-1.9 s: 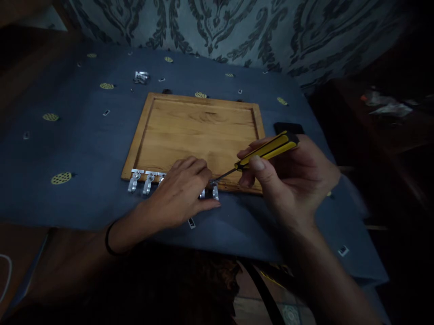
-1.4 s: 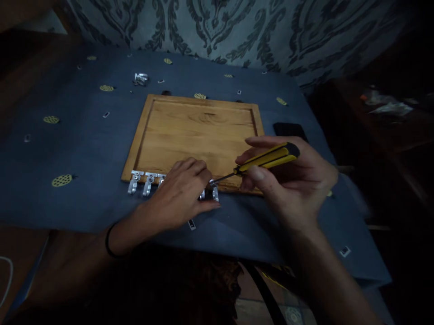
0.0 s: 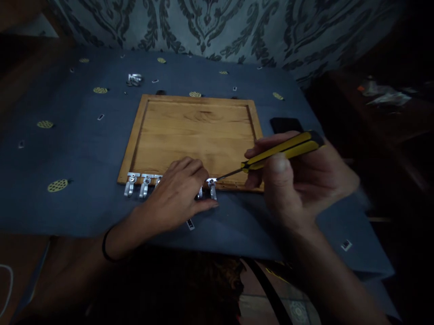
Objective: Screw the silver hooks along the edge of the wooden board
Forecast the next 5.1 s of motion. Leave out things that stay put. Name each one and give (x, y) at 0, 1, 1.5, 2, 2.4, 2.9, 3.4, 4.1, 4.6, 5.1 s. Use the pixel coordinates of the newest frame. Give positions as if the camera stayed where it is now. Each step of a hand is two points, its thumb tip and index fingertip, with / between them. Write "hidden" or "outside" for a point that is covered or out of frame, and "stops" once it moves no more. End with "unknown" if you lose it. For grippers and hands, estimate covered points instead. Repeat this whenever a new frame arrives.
yellow and black screwdriver: (270, 157) (258, 162) (271, 156) (260, 159) (259, 163) (254, 163) (269, 157) (254, 160) (253, 162) (291, 153)
right hand: (259, 156)/(255, 141) (225, 166)/(253, 169) (258, 151)/(259, 154) (238, 159)/(247, 160) (236, 166)/(242, 157) (224, 171)/(251, 173) (253, 152)/(261, 160) (227, 167)/(244, 166) (222, 171)/(238, 170) (268, 149)/(265, 154)

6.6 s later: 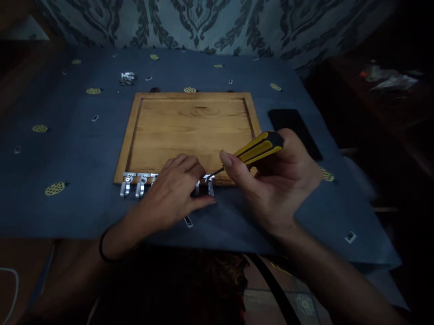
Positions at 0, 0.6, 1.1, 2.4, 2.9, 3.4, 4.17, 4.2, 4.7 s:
yellow and black screwdriver: (248, 153) (250, 153) (269, 150) (253, 161) (252, 159) (257, 156) (259, 149) (258, 149) (255, 149)
left hand: (214, 200)/(207, 178) (212, 198)/(206, 179) (210, 196)/(205, 181) (210, 191)/(210, 174) (214, 192)/(210, 176) stops
right hand: (215, 150)/(256, 168) (219, 151)/(254, 168) (236, 145)/(273, 169) (221, 173)/(229, 160) (217, 170)/(242, 167) (241, 160)/(235, 164) (243, 157)/(234, 156) (241, 155)/(234, 157) (243, 159)/(233, 160)

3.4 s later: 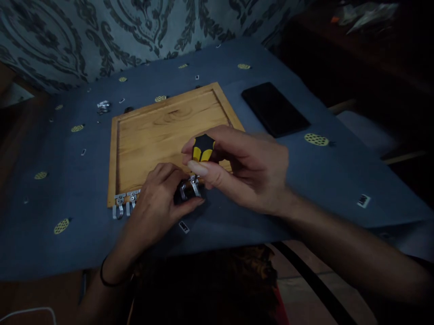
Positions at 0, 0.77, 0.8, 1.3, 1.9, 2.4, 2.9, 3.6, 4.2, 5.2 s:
yellow and black screwdriver: (201, 154) (202, 147) (202, 147) (197, 148) (201, 160) (211, 143) (207, 146) (201, 150) (196, 155) (204, 143)
right hand: (182, 163)/(189, 166) (181, 161)/(188, 158) (181, 159)/(189, 159) (181, 162)/(185, 163) (174, 171)/(214, 172) (180, 162)/(212, 159) (179, 159)/(208, 161) (179, 161)/(201, 161) (176, 164)/(203, 168) (186, 149)/(218, 161)

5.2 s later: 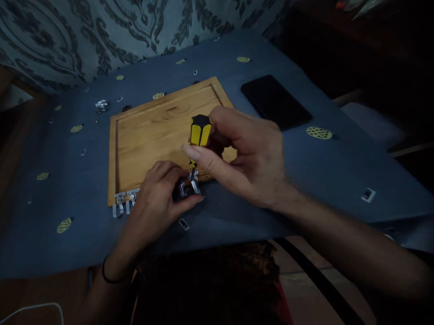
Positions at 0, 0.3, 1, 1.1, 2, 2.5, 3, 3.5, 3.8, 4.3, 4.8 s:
yellow and black screwdriver: (199, 139) (200, 138) (195, 148) (194, 151) (210, 135) (201, 144) (196, 146) (194, 153) (188, 152) (199, 145) (203, 141)
right hand: (181, 146)/(214, 158) (183, 143)/(214, 157) (177, 156)/(204, 158) (173, 161)/(203, 160) (186, 138)/(222, 149) (176, 153)/(203, 162) (176, 165)/(189, 154) (164, 166)/(198, 164) (173, 166)/(169, 153) (177, 154)/(187, 155) (189, 142)/(190, 144)

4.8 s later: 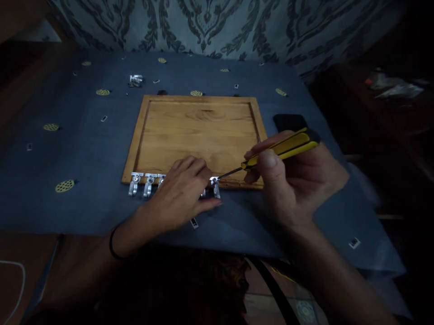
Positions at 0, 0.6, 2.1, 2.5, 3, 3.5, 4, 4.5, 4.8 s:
yellow and black screwdriver: (271, 154) (259, 157) (251, 167) (249, 160) (271, 158) (265, 160) (258, 157) (262, 158) (258, 159)
left hand: (220, 201)/(210, 182) (219, 200)/(210, 182) (217, 199)/(211, 181) (218, 199)/(213, 177) (217, 199)/(209, 181) (218, 198)/(212, 180) (218, 199)/(209, 182) (191, 181)/(183, 172) (221, 171)/(217, 154)
right hand: (256, 150)/(251, 152) (237, 157)/(236, 158) (232, 170)/(225, 169) (222, 162)/(231, 167) (248, 157)/(244, 159) (248, 158)/(244, 160) (240, 156)/(241, 163) (242, 156)/(243, 165) (238, 158)/(245, 175)

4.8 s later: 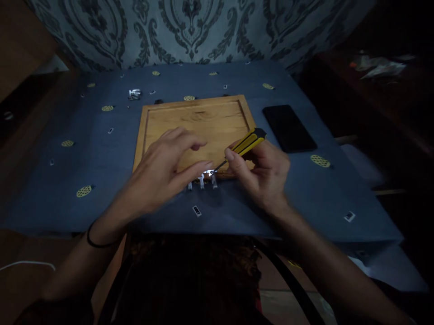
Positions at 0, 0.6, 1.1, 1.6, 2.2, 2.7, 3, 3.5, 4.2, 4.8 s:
yellow and black screwdriver: (241, 148) (242, 142) (235, 140) (234, 137) (230, 139) (229, 138) (230, 139) (236, 136) (247, 134) (229, 138)
left hand: (211, 161)/(208, 148) (251, 141)/(234, 152) (246, 137)/(231, 148) (256, 138)/(236, 145) (248, 142)/(239, 142) (253, 147)/(238, 140) (254, 145)/(238, 141) (245, 140)/(259, 130) (332, 83)/(234, 143) (280, 40)/(221, 123)
right hand: (225, 149)/(233, 163) (229, 158)/(229, 159) (230, 180)/(216, 177) (228, 179)/(216, 177) (226, 178)/(217, 179) (226, 178)/(217, 178) (225, 177)/(217, 178) (223, 178)/(218, 178) (223, 179)/(219, 181) (224, 179)/(217, 178)

